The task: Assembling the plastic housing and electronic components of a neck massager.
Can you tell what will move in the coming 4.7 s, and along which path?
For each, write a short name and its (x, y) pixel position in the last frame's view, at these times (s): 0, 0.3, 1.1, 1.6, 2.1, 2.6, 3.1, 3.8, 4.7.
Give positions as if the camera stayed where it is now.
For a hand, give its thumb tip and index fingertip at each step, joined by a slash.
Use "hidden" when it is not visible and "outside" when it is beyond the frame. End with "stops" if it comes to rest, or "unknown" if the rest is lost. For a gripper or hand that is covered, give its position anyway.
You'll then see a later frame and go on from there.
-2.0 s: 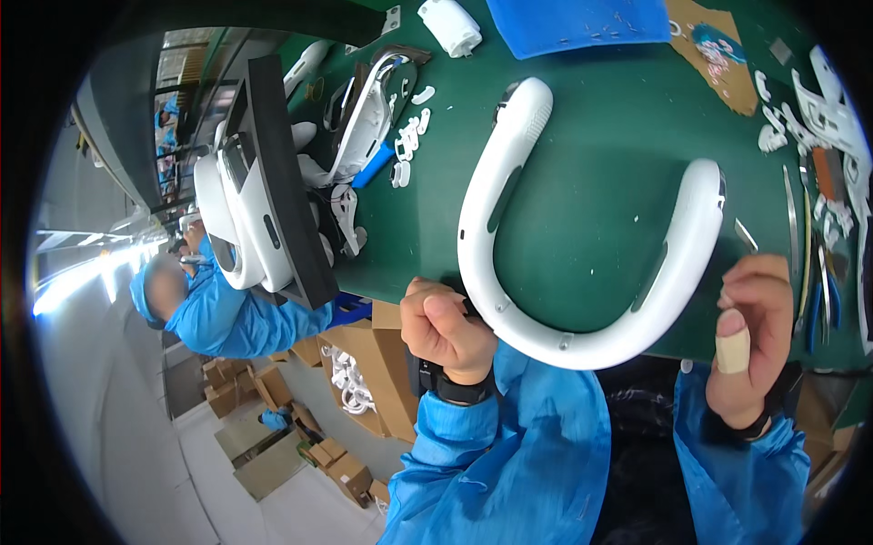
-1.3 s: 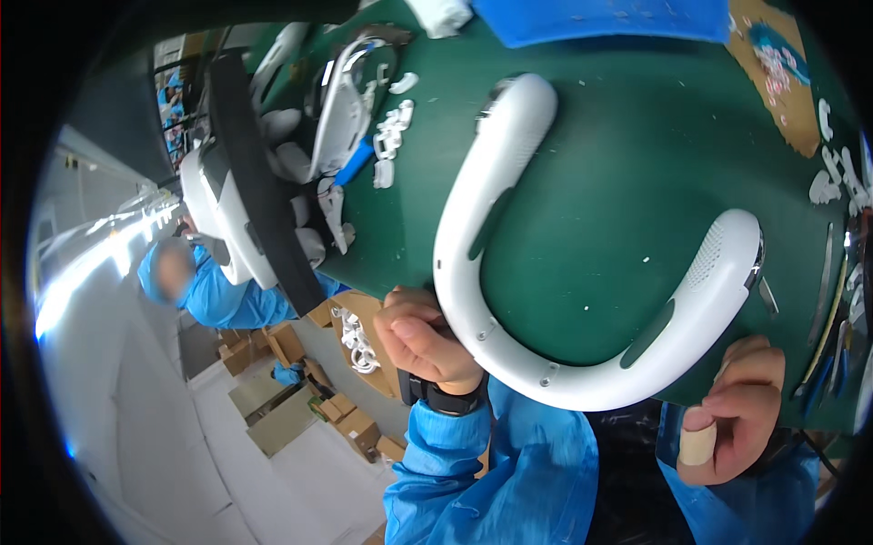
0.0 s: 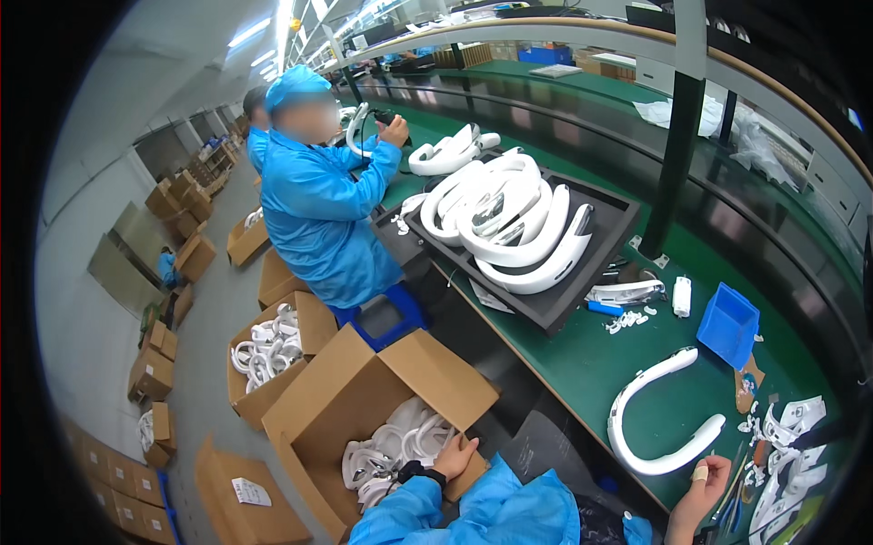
left hand: (476, 439)/(461, 432) (472, 439)/(459, 434) (467, 435)/(459, 435) (467, 435)/(460, 437) (454, 433)/(450, 434) stops

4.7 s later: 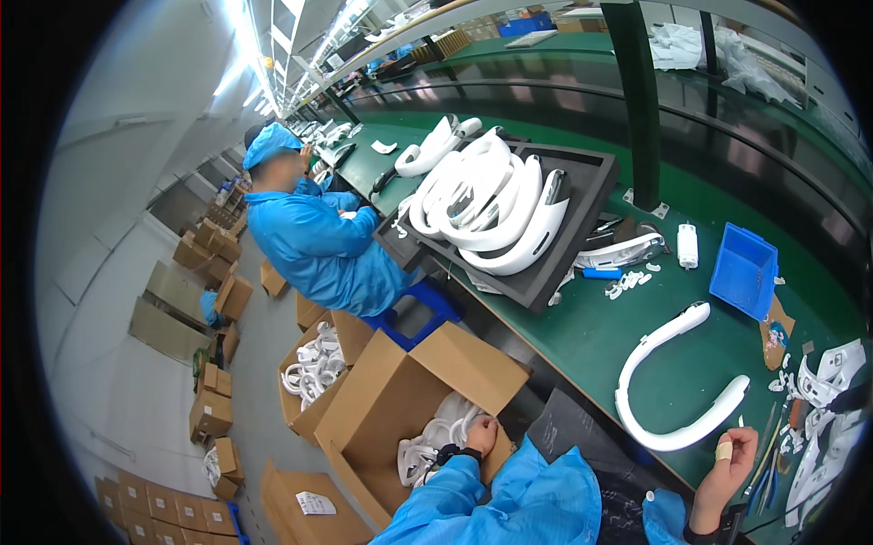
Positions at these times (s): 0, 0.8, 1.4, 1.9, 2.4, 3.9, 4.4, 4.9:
left hand: (494, 420)/(491, 420) (494, 419)/(491, 419) (394, 320)/(398, 313) (614, 334)/(625, 324) (570, 309)/(571, 298) (333, 161)/(336, 152) (317, 136)/(374, 141) (344, 173)/(362, 155)

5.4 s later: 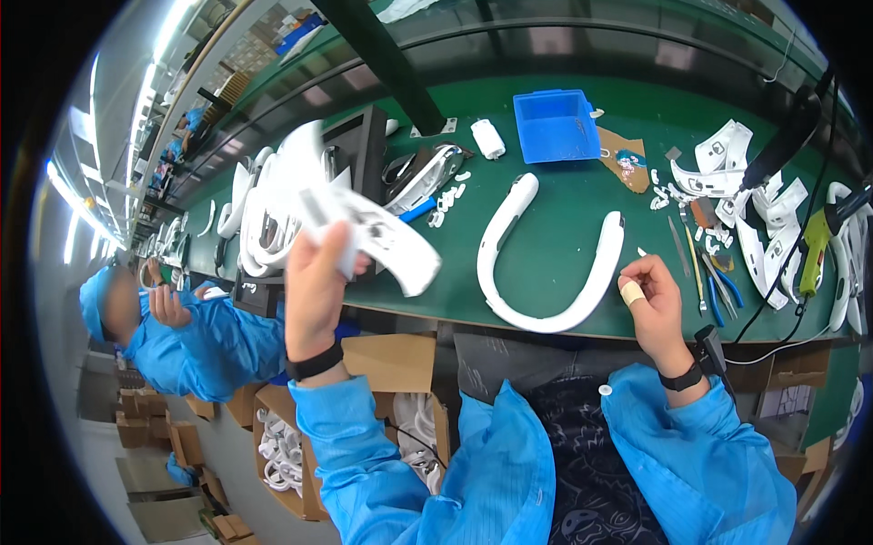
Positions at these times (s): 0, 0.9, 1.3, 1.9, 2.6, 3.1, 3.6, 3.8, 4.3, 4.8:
white U-shaped neck massager: (540, 324) (540, 324) (540, 324) (540, 324) (540, 324) (519, 318) (449, 300) (440, 296) (505, 324) (620, 345)
curved white slotted housing cover: (303, 177) (415, 185) (625, 211) (566, 305) (561, 327) (702, 268) (680, 267) (650, 254) (675, 236) hidden
curved white slotted housing cover: (386, 237) (424, 284) stops
left hand: (333, 223)/(346, 217) (409, 222)/(401, 193) (600, 304)/(603, 253) (554, 317)/(561, 246) (542, 359)/(558, 281) (547, 348)/(555, 305) (366, 256)/(412, 234) (361, 252)/(390, 252) (416, 252)/(457, 259) (498, 306)/(519, 279)
right hand: (626, 282)/(627, 279) (616, 290)/(618, 285) (602, 299)/(637, 227) (581, 371)/(603, 292) (579, 390)/(592, 337) (708, 298)/(702, 254) (682, 289)/(684, 258) (655, 281)/(674, 243) (684, 278)/(704, 211) (696, 243)/(672, 204)

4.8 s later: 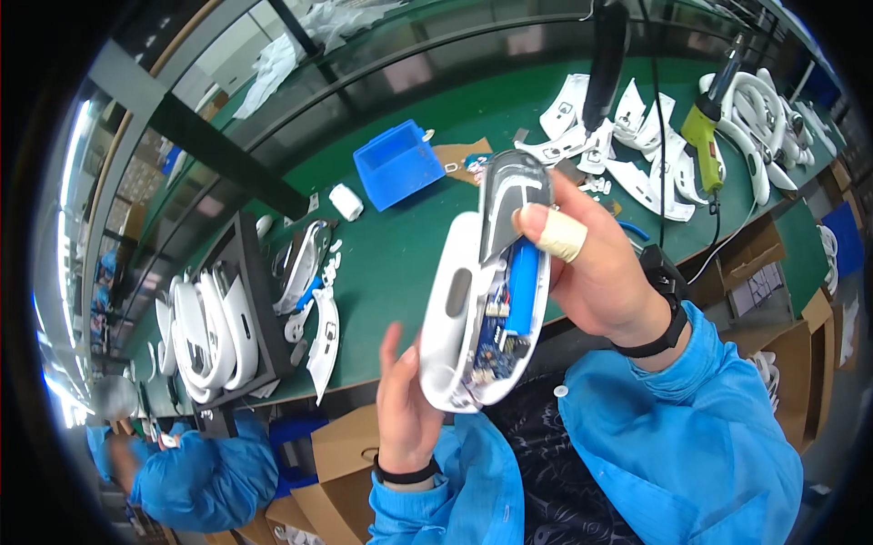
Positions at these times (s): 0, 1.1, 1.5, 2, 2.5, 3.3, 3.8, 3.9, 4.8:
white U-shaped neck massager: (484, 341) (399, 340) (392, 335) (420, 321) (375, 312) (404, 291) (421, 277) (422, 279) (403, 282)
curved white slotted housing cover: hidden (554, 206) (552, 197) (550, 287) (477, 271) (543, 195) (500, 206) (495, 207) (428, 252)
left hand: (396, 347)/(411, 314) (419, 377)/(442, 345) (464, 373)/(448, 320) (526, 366)/(489, 308) (465, 314)/(415, 275) (355, 286)/(414, 238) (364, 275)/(411, 238) (365, 275)/(414, 238) (378, 284)/(441, 215)
right hand: (526, 208)/(500, 182) (595, 247)/(595, 228) (598, 228)/(598, 217) (578, 271)/(572, 255) (547, 338)/(542, 255) (552, 321)/(545, 237) (516, 327)/(507, 243) (510, 326)/(502, 244) (489, 317)/(468, 245)

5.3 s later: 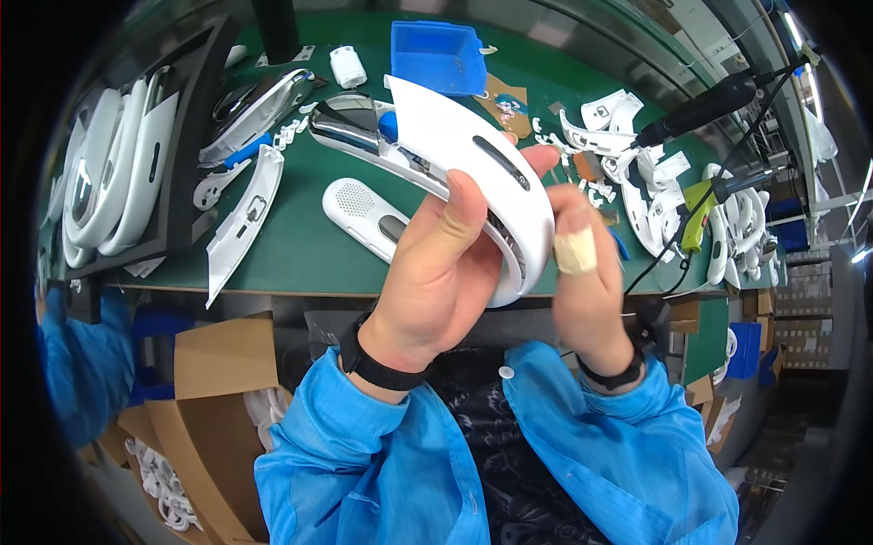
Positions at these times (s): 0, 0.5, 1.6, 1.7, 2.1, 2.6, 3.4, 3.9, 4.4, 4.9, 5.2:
white U-shaped neck massager: (443, 188) (449, 204) (447, 221) (448, 221) (443, 233) (427, 227) (424, 246) (423, 241) (428, 248) (447, 247) (442, 252)
curved white slotted housing cover: (480, 161) (473, 166) (469, 180) (468, 180) (469, 190) (468, 191) (461, 203) (466, 207) (468, 212) (491, 214) (487, 218)
left hand: (440, 161)/(515, 133) (405, 149)/(479, 113) (384, 150)/(494, 144) (389, 156)/(498, 146) (426, 196)/(454, 129) (433, 198)/(487, 158) (411, 232)/(487, 175) (431, 246)/(515, 206) (464, 246)/(498, 190) (496, 230)/(473, 134) (448, 249)/(445, 147)
right hand: (578, 203)/(523, 206) (576, 173)/(493, 195) (549, 208)/(500, 247) (551, 204)/(502, 246) (556, 196)/(507, 241) (558, 206)/(497, 244) (558, 206)/(506, 247) (556, 217)/(492, 252) (561, 209)/(501, 241) (546, 258)/(518, 212) (519, 282)/(524, 214)

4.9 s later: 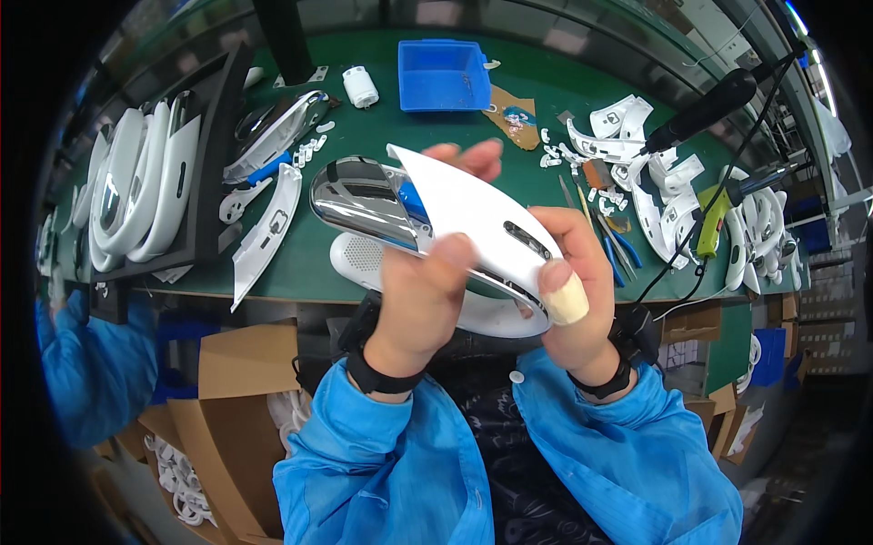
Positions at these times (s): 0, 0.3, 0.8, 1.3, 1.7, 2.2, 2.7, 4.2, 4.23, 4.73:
white U-shaped neck massager: (443, 256) (439, 261) (441, 264) (437, 257) (436, 253) (431, 266) (435, 269) (449, 282) (448, 283) (429, 282)
curved white slotted housing cover: (484, 225) (480, 229) (482, 230) (486, 223) (491, 220) (488, 223) (489, 231) (461, 234) (461, 235) (463, 257)
left hand: (473, 240)/(469, 149) (429, 258)/(446, 162) (427, 277)/(426, 166) (466, 262)/(440, 157) (473, 259)/(441, 148) (472, 285)/(424, 146) (467, 282)/(444, 157) (418, 252)/(426, 162) (418, 253)/(426, 163) (427, 292)/(420, 173)
right hand: (537, 265)/(516, 222) (511, 288)/(522, 223) (493, 310)/(520, 220) (507, 302)/(534, 222) (519, 296)/(534, 224) (515, 310)/(536, 221) (528, 312)/(536, 224) (560, 233)/(516, 288) (558, 237)/(517, 288) (558, 284)/(507, 277)

